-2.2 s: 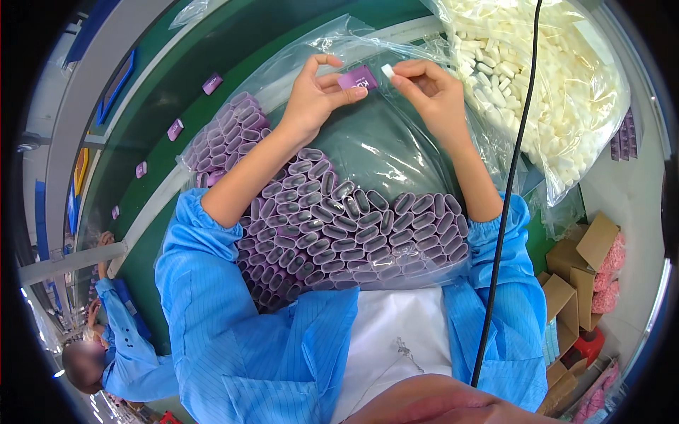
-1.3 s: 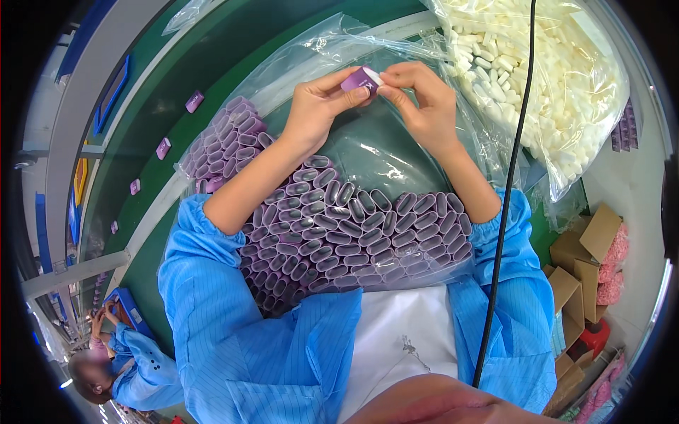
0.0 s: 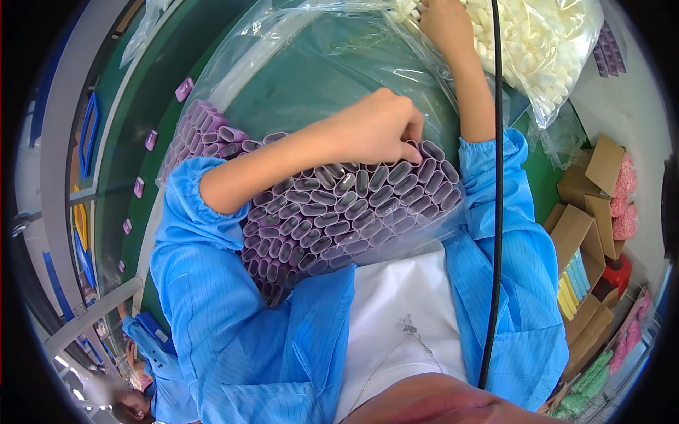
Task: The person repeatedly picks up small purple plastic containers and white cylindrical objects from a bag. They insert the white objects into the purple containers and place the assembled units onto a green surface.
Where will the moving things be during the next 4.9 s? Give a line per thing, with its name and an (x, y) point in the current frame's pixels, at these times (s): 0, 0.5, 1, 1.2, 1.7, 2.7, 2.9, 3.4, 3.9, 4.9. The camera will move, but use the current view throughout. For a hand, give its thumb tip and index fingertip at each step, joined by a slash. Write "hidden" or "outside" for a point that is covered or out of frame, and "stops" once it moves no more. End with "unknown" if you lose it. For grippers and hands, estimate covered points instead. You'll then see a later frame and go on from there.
purple plastic container: (412, 151) (322, 10) (327, 11) (328, 10) (331, 7) (216, 47) (195, 59) stops
purple plastic container: hidden (382, 138) (382, 138) (382, 138) (382, 138) (382, 138) (382, 138) (341, 51) (323, 30) (320, 29)
small white insert: hidden hidden hidden hidden hidden hidden hidden hidden (339, 21) (324, 16)
left hand: (412, 152)/(409, 140) (317, 28)/(322, 6) (329, 32)/(330, 13) (328, 32)/(330, 15) (329, 31)/(330, 13) (210, 43)/(200, 32) (372, 127)/(375, 95) (348, 56)/(345, 44) (326, 37)/(322, 22) (314, 32)/(321, 19)
right hand: (424, 8)/(430, 9) (362, 14)/(360, 7) (352, 22)/(349, 16) (349, 24)/(347, 17) (337, 31)/(343, 16) (442, 21)/(443, 24) (449, 19)/(447, 21) (441, 7)/(445, 2) (347, 26)/(338, 17) (344, 36)/(339, 23)

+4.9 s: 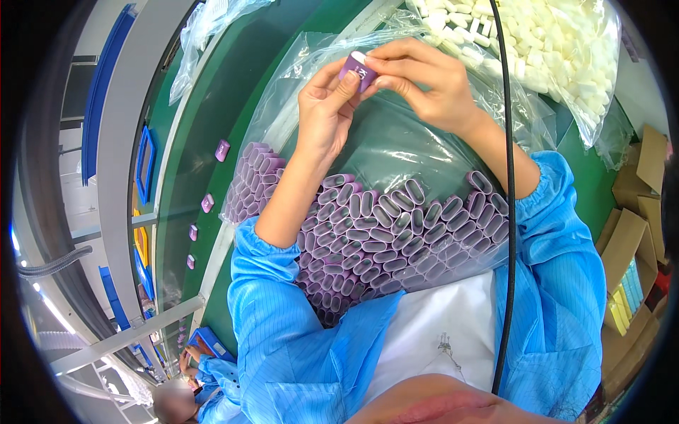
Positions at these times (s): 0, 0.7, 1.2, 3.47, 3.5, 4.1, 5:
purple plastic container: (358, 73) (239, 110) (222, 163) stops
purple plastic container: (478, 181) (478, 181) (481, 181) (231, 112) (231, 112) (212, 185) (212, 185)
purple plastic container: hidden (408, 189) (408, 189) (408, 189) (408, 189) (395, 121) (366, 68)
left hand: (353, 74)/(358, 59) (237, 106)/(229, 101) (465, 180)/(487, 169) (232, 107)/(225, 101) (233, 105)/(221, 99) (383, 108)/(389, 99) (352, 70)/(357, 55)
right hand: (383, 78)/(375, 66) (465, 30)/(469, 32) (448, 30)/(456, 23) (477, 27)/(479, 28) (480, 31)/(483, 32) (424, 31)/(431, 28) (383, 64)/(381, 60)

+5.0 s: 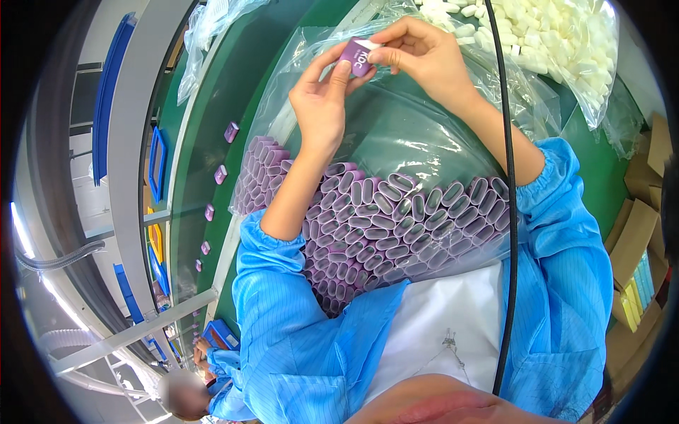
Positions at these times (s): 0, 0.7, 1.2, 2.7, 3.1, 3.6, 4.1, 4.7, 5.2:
purple plastic container: (358, 57) (253, 70) (224, 182) stops
purple plastic container: hidden hidden hidden (352, 59) (279, 56) (251, 100) (228, 147) stops
purple plastic container: hidden hidden hidden (441, 168) (441, 168) (441, 168) (381, 60) (363, 67) (358, 69)
small white insert: hidden hidden hidden (358, 53) (282, 48) hidden hidden hidden hidden
small white insert: hidden hidden hidden hidden hidden hidden (395, 19) (370, 57) (361, 61)
left hand: (346, 61)/(350, 46) (246, 77)/(249, 69) (390, 131)/(394, 102) (353, 73)/(346, 53) (277, 70)/(271, 59) (286, 87)/(274, 72) (393, 75)/(384, 61) (373, 72)/(368, 52) (358, 72)/(356, 53)
right hand: (376, 53)/(374, 48) outside (445, 14)/(446, 15) (373, 73)/(383, 61) (395, 31)/(391, 5) (471, 11)/(471, 11) (408, 24)/(400, 15) (383, 65)/(382, 56) (377, 76)/(374, 59)

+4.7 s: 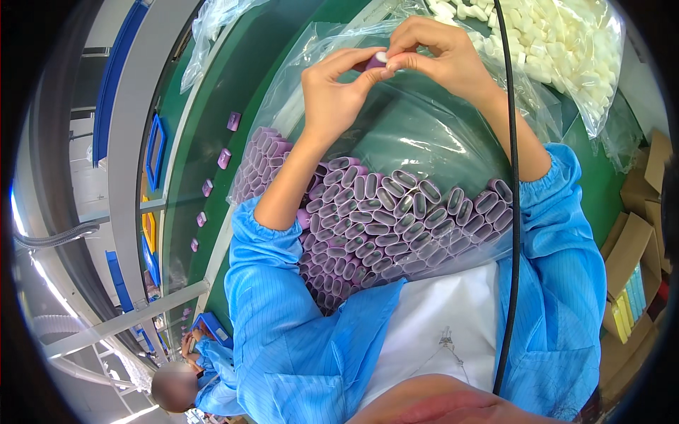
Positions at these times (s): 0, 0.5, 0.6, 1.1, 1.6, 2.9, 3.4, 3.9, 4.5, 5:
purple plastic container: (376, 64) (372, 64) (346, 56) (280, 105) (212, 175) stops
purple plastic container: (501, 190) (501, 190) (501, 190) (501, 190) (488, 169) (363, 67) (361, 64) (361, 66) (246, 99) (250, 106)
small white insert: (381, 56) (372, 60) (345, 50) hidden hidden hidden hidden hidden hidden hidden
left hand: (382, 71)/(379, 51) (368, 70)/(367, 51) (337, 63)/(335, 46) (259, 76)/(249, 63) (485, 178)/(490, 163) (371, 75)/(365, 58) (368, 70)/(363, 53) (361, 76)/(362, 59) (241, 93)/(238, 91) (483, 200)/(495, 171)
right hand: (393, 65)/(393, 56) (386, 75)/(385, 58) (404, 47)/(404, 32) (458, 8)/(460, 9) (458, 5)/(457, 7) (387, 63)/(383, 58) (380, 61)/(373, 51) (378, 79)/(390, 68) (461, 17)/(458, 13) (467, 13)/(462, 1)

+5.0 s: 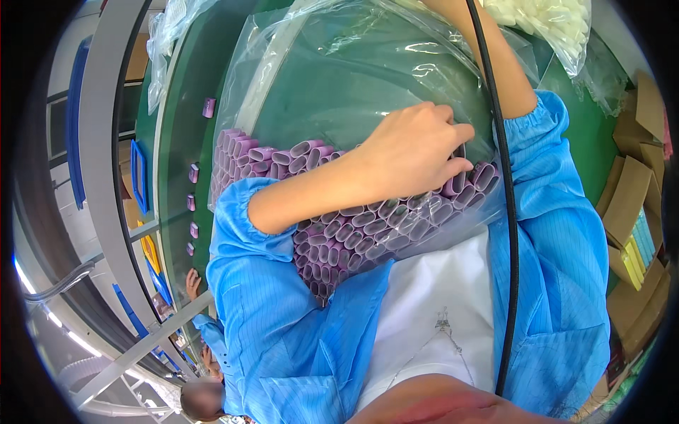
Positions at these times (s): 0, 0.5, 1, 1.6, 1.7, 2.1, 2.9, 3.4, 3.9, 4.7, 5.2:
purple plastic container: (459, 149) (307, 18) (306, 24) (298, 32) (296, 32) (286, 26) (287, 19) (292, 15) (204, 102) (186, 145) (186, 145)
purple plastic container: (421, 129) (421, 129) (421, 129) (421, 129) (421, 129) (421, 129) (421, 129) (421, 129) (421, 129) (305, 19) (307, 25)
small white insert: hidden (331, 7) (323, 10) (314, 21) (313, 22) (303, 22) (307, 18) (308, 14) hidden hidden hidden
small white insert: hidden hidden hidden hidden hidden hidden hidden hidden hidden outside (326, 10)
left hand: (459, 162)/(468, 128) (319, 36)/(310, 11) (316, 37)/(315, 16) (314, 50)/(309, 22) (311, 51)/(305, 22) (298, 46)/(299, 31) (283, 47)/(297, 29) (292, 39)/(312, 41) (199, 99)/(202, 107) (317, 28)/(305, 13) (320, 32)/(311, 15)
right hand: outside (338, 10)/(337, 2) (329, 21)/(325, 12) (333, 44)/(333, 27) (330, 48)/(332, 29) (322, 46)/(320, 28) (316, 48)/(332, 31) (320, 41)/(324, 22) outside outside (342, 14)/(334, 10)

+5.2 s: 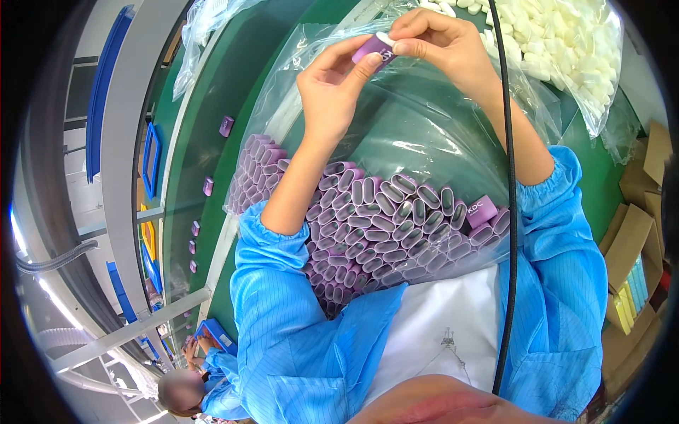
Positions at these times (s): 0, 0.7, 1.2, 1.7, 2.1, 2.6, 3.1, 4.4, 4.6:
purple plastic container: (373, 52) (371, 52) (361, 48) (290, 86) (245, 119) (245, 119) (245, 119) (245, 119) hidden
purple plastic container: (481, 211) (481, 211) (481, 211) (481, 211) (488, 206) (415, 108) (353, 36) (359, 35) (257, 52)
small white insert: (385, 38) (371, 37) (362, 36) hidden hidden hidden hidden hidden hidden
left hand: (376, 58)/(368, 38) (368, 56)/(364, 37) (338, 47)/(336, 33) (257, 75)/(245, 65) (483, 221)/(486, 193) (420, 120)/(417, 88) (343, 35)/(337, 20) (351, 38)/(352, 21) (258, 53)/(258, 47)
right hand: (400, 46)/(392, 40) (394, 56)/(379, 36) (401, 40)/(404, 29) (450, 8)/(460, 8) (451, 5)/(451, 4) outside (386, 41)/(384, 31) (389, 49)/(389, 25) (444, 2)/outside

